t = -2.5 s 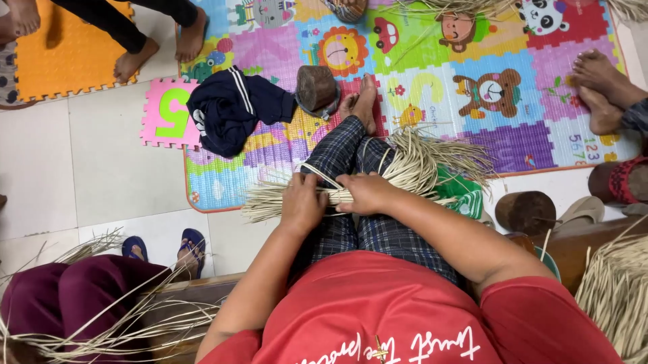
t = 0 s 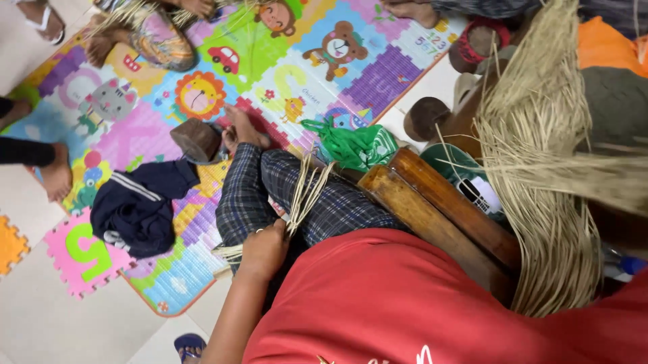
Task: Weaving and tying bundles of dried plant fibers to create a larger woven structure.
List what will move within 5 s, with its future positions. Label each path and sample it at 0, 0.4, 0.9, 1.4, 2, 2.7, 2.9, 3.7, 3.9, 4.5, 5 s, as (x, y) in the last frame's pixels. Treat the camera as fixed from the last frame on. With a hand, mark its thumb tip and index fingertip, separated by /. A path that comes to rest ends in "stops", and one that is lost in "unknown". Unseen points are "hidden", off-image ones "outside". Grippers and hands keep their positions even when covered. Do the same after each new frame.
thick bundle of dried fibers: hidden (391, 119) (346, 112) (219, 98) (203, 94) (171, 86) (164, 93) (114, 187) (118, 178) (105, 218) (118, 201)
left hand: (290, 238)/(282, 232) (285, 237)/(253, 208) (271, 188)/(228, 162) (154, 151)/(144, 158) (143, 190)/(121, 184) (182, 202)/(161, 195) (197, 241)/(139, 204) (76, 221)/(60, 221) (64, 215)/(46, 214) (56, 279)/(56, 263) (109, 234)/(107, 234)

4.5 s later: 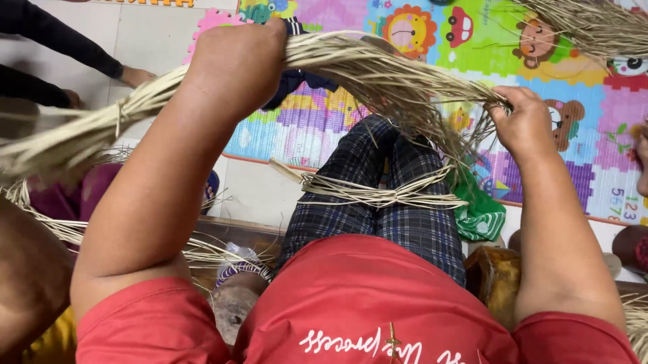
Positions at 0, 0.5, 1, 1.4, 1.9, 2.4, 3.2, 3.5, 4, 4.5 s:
thick bundle of dried fibers: (309, 51) (336, 51) (363, 19) outside outside outside (400, 56) (396, 75) (391, 94) (383, 91)
single dried fiber strand: hidden hidden hidden hidden hidden hidden (495, 103) (498, 129) (487, 157) (493, 166)
left hand: (253, 58)/(264, 47) (304, 66)/(299, 64) (321, 36)/(315, 22) (336, 15)/(332, 2) (340, 2)/outside outside (355, 78)/(349, 70) (347, 96)/(343, 88) (336, 125)/(335, 116) (322, 122)/(321, 111)
right hand: (491, 109)/(492, 88) (457, 122)/(455, 115) (456, 110)/(451, 102) (454, 122)/(447, 114) (471, 120)/(465, 118) (435, 129)/(431, 130) (545, 133)/(543, 135) (592, 154)/(593, 161) (590, 186)/(591, 190) outside

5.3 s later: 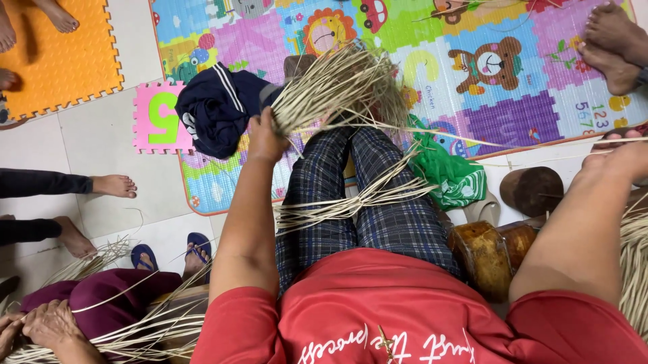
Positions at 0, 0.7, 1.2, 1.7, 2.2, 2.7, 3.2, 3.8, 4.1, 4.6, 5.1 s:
single dried fiber strand: (476, 142) (468, 102) (380, 127) (428, 104) (369, 106) (349, 133) (359, 115) (392, 109) (251, 125) (341, 123) (364, 129)
left hand: (285, 142)/(273, 110) (310, 138)/(308, 127) (368, 145)/(375, 142) (334, 159)/(338, 161) (325, 132)/(327, 132) (348, 144)/(339, 147) (307, 151)/(306, 149) (172, 146)/(176, 151) (130, 165)/(133, 167) (328, 129)/(329, 129) (359, 146)/(360, 134)
right hand: outside/(639, 135) (510, 89)/(508, 83) (388, 121)/(393, 118) (589, 33)/(629, 8) (569, 39)/(550, 40) (350, 141)/(357, 139) (424, 80)/(422, 93) (599, 69)/(587, 65) (609, 42)/(609, 19) (369, 131)/(360, 125) (382, 115)/(378, 111)

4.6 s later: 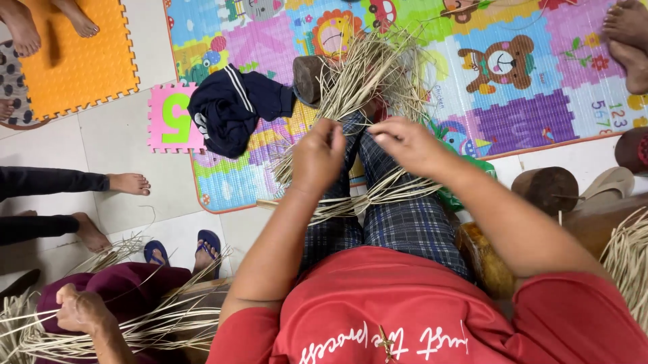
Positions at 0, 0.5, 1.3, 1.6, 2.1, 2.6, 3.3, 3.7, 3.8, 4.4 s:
single dried fiber strand: (354, 125) (378, 132) (387, 141) (411, 136) (370, 147) (373, 136) (395, 138) (411, 140) (417, 137) (431, 136)
left hand: (341, 132)/(342, 131) (373, 149)/(374, 137) (372, 162)/(367, 165) (375, 165)/(369, 168) (366, 158)/(361, 160) (369, 151)/(364, 129) (375, 162)/(372, 165) (378, 173)/(374, 176) (378, 176)/(373, 179) (373, 173)/(370, 179)
right hand: (382, 133)/(373, 127) (396, 117)/(393, 113) (403, 131)/(405, 134) (442, 112)/(444, 114) (375, 152)/(378, 152) (378, 147)/(384, 147) (413, 123)/(414, 122) (446, 111)/(443, 111) (456, 108)/(453, 110) (492, 106)/(489, 109)

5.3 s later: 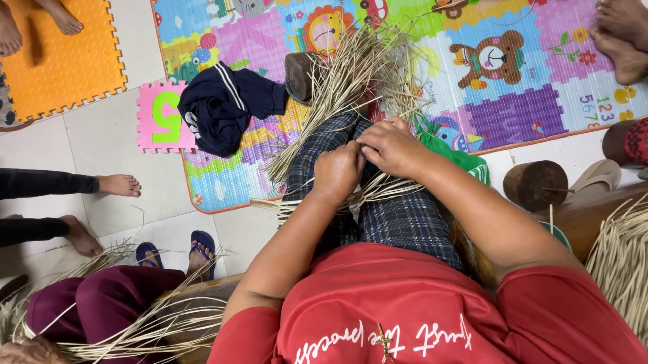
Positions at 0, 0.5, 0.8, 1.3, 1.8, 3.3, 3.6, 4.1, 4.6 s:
single dried fiber strand: (359, 145) (362, 145) (367, 131) (370, 114) (362, 140) (362, 136) (357, 125) (351, 120) (344, 122)
left hand: (359, 152)/(355, 154) (360, 151)/(357, 151) (345, 141)/(345, 142) (331, 142)/(329, 145) (358, 143)/(356, 143) (351, 143)/(348, 144) (322, 135)/(323, 138) (285, 137)/(288, 138) (261, 143)/(264, 144)
right hand: (363, 149)/(359, 143) (368, 148)/(369, 146) (390, 127)/(387, 130) (422, 111)/(415, 105) (366, 141)/(372, 141) (371, 139)/(376, 141) (388, 125)/(394, 129) (410, 115)/(414, 116) (414, 110)/(418, 112)

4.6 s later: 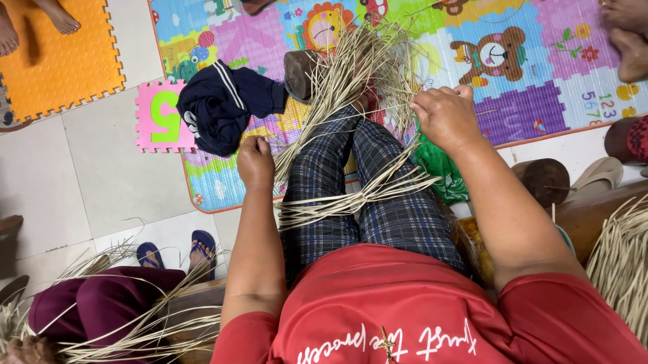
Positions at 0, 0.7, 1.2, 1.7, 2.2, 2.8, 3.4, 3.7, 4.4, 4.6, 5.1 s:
single dried fiber strand: (342, 118) (354, 93) (350, 110) (383, 102) (408, 92) (381, 114) (402, 108) (395, 115) (374, 128) (374, 128) (352, 115)
left hand: (259, 141)/(262, 142) (223, 169)/(219, 157) (344, 116)/(349, 112) (379, 122)/(383, 118) (342, 124)/(344, 125) (367, 129)/(373, 135) (347, 138)/(355, 147) (347, 143)/(352, 150) (352, 148)/(354, 153) (350, 151)/(352, 155) (241, 161)/(240, 161)
right hand: (413, 106)/(417, 108) (485, 61)/(475, 58) (393, 97)/(391, 98) (393, 93)/(393, 97) (485, 52)/(487, 58) (393, 100)/(394, 106) (469, 62)/(468, 68) (411, 87)/(407, 86) (383, 104)/(384, 118) (384, 103)/(383, 116) (458, 68)/(449, 73)

